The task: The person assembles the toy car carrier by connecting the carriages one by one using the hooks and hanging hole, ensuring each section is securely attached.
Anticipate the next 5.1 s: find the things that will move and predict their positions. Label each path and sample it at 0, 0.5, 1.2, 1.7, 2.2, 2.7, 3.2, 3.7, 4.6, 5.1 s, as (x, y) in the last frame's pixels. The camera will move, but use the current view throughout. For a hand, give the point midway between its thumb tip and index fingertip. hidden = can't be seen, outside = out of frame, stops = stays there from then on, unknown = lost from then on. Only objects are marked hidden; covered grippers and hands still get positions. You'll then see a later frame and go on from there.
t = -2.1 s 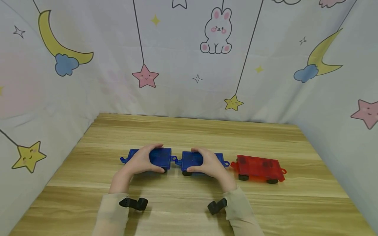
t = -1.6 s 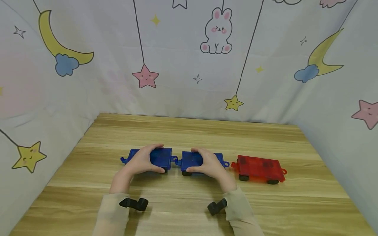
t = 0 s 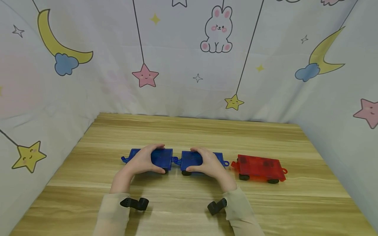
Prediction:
left hand: (163, 157) (163, 157) (163, 158) (163, 157) (185, 149) (206, 154) (207, 157) stops
right hand: (185, 158) (185, 158) (185, 157) (187, 155) (221, 147) (238, 158) (238, 160) (238, 160) (235, 160) (234, 160)

